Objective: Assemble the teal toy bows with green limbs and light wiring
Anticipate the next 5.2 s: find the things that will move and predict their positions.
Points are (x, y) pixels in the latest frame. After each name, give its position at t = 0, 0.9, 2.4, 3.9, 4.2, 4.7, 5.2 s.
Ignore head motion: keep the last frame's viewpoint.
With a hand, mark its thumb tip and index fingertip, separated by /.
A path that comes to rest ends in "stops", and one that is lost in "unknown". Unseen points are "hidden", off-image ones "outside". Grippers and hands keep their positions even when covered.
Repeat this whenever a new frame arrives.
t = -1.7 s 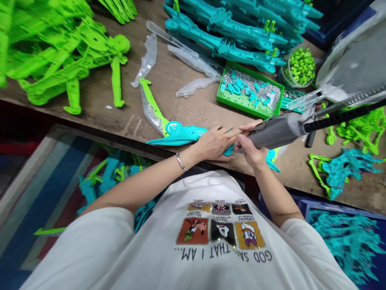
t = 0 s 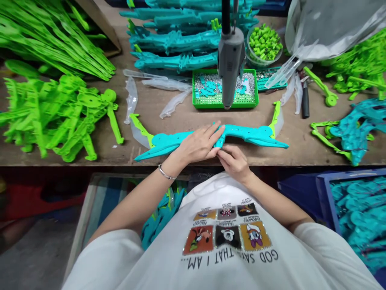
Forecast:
teal toy bow with green limbs: (218, 135) (216, 124) (216, 116) (217, 106) (215, 103) (217, 101) (218, 101)
left hand: (219, 148)/(224, 128) (217, 131)/(224, 117) (215, 117)/(227, 98) (216, 101)/(225, 86) (215, 98)/(224, 82) (215, 95)/(223, 82) (216, 99)/(224, 85)
right hand: (222, 157)/(216, 153) (216, 136)/(214, 138) (230, 113)/(231, 113) (235, 99)/(234, 102) (234, 98)/(233, 100) (231, 99)/(231, 101) (229, 101)/(232, 104)

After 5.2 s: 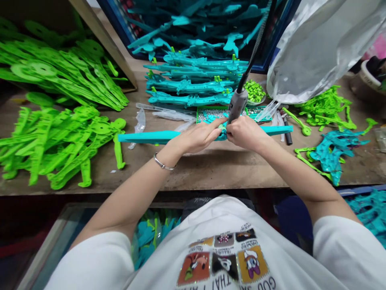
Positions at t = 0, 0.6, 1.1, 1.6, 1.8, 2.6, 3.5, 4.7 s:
teal toy bow with green limbs: (221, 132) (221, 134) (221, 134) (219, 138) (220, 140) (220, 148) (220, 144) (218, 157)
left hand: (220, 131)/(226, 120) (222, 130)/(227, 122) (221, 129)/(227, 122) (223, 145)/(225, 135) (225, 146)/(226, 138) (224, 150)/(227, 141) (228, 150)/(229, 139) (227, 170)/(223, 148)
right hand: (230, 132)/(231, 134) (233, 135)/(230, 138) (232, 135)/(230, 138) (233, 139)/(230, 140) (232, 145)/(233, 140) (233, 145)/(233, 147) (245, 146)/(245, 133) (228, 121)/(235, 106)

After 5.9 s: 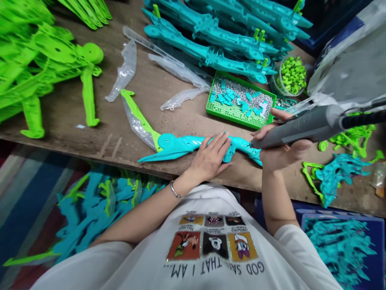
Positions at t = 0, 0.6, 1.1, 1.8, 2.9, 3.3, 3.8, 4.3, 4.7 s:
teal toy bow with green limbs: (226, 147) (226, 147) (226, 147) (224, 147) (227, 147) (227, 144) (233, 142) (220, 143) (219, 145)
grey hanging electric screwdriver: (302, 129) (292, 132) (282, 130) (286, 153) (332, 123) (344, 125) (332, 129) (288, 124) (286, 108)
left hand: (231, 162)/(232, 140) (232, 162)/(233, 140) (231, 163)/(233, 140) (232, 162)/(233, 140) (230, 162)/(233, 140) (228, 164)/(227, 137) (201, 156)/(199, 130) (150, 162)/(125, 149) (151, 167)/(145, 159)
right hand: (305, 143)/(273, 114) (288, 148)/(265, 121) (244, 133)/(248, 130) (244, 151)/(244, 155) (277, 126)/(277, 114) (296, 124)/(299, 115) (293, 127)/(297, 119) (272, 123)/(277, 109) (255, 109)/(261, 103)

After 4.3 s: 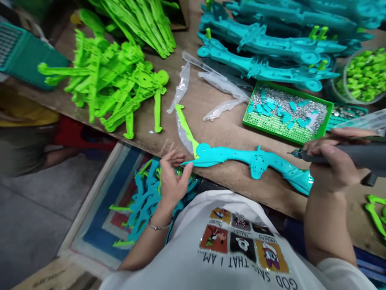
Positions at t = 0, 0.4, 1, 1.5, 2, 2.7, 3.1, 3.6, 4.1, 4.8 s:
teal toy bow with green limbs: (256, 160) (254, 162) (263, 162) (272, 158) (267, 152) (260, 158) (254, 162) (253, 167) (245, 163) (243, 155)
grey hanging electric screwdriver: (356, 156) (355, 135) (350, 121) stops
left hand: (192, 164)/(176, 151) (192, 168)/(188, 160) (190, 166)/(183, 152) (182, 155)/(182, 141) (194, 148)/(194, 132) (218, 152)/(220, 141) (225, 155)/(225, 135) (278, 184)/(273, 176) (298, 199)/(305, 184) (315, 198)/(309, 191)
right hand: (326, 148)/(339, 133) (303, 129)/(313, 120) (333, 172)/(353, 156) (324, 189)/(329, 184) (331, 188)/(344, 186) (302, 197)/(318, 197) (288, 184)/(292, 172) (282, 186)/(283, 176) (336, 216)/(342, 198) (362, 232)/outside

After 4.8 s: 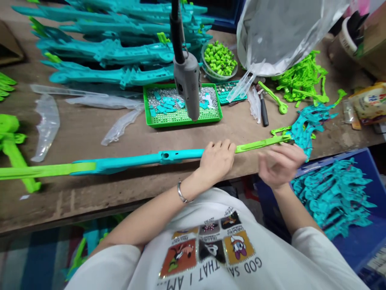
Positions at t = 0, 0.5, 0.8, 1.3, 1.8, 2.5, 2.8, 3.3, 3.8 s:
teal toy bow with green limbs: (166, 156) (167, 160) (168, 157) (189, 150) (186, 149) (186, 149) (188, 143) (165, 150) (159, 153)
left hand: (235, 153)/(231, 151) (256, 151)/(248, 151) (255, 151)/(248, 149) (219, 167)/(228, 152) (88, 172)/(99, 165) (63, 176)/(86, 171) (70, 194)/(50, 185) (95, 198)/(103, 185) (88, 199)/(117, 183)
right hand: (258, 154)/(269, 147) (254, 149)/(258, 145) (268, 144)/(266, 139) unknown

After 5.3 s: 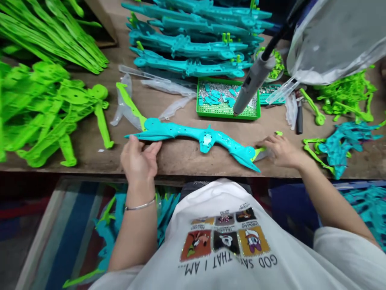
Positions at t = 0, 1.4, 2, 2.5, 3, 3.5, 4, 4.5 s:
teal toy bow with green limbs: (206, 138) (194, 139) (205, 143) (213, 143) (219, 148) (222, 147) stops
left hand: (131, 134)/(139, 138) (250, 161)/(248, 165) (189, 155)/(180, 136) (184, 146)/(179, 130) (227, 158)/(221, 133) (232, 152)/(227, 129) (232, 153)/(229, 131) (235, 165)/(230, 132)
right hand: (271, 155)/(258, 146) (259, 152)/(256, 152) (250, 97)/(248, 96) unknown

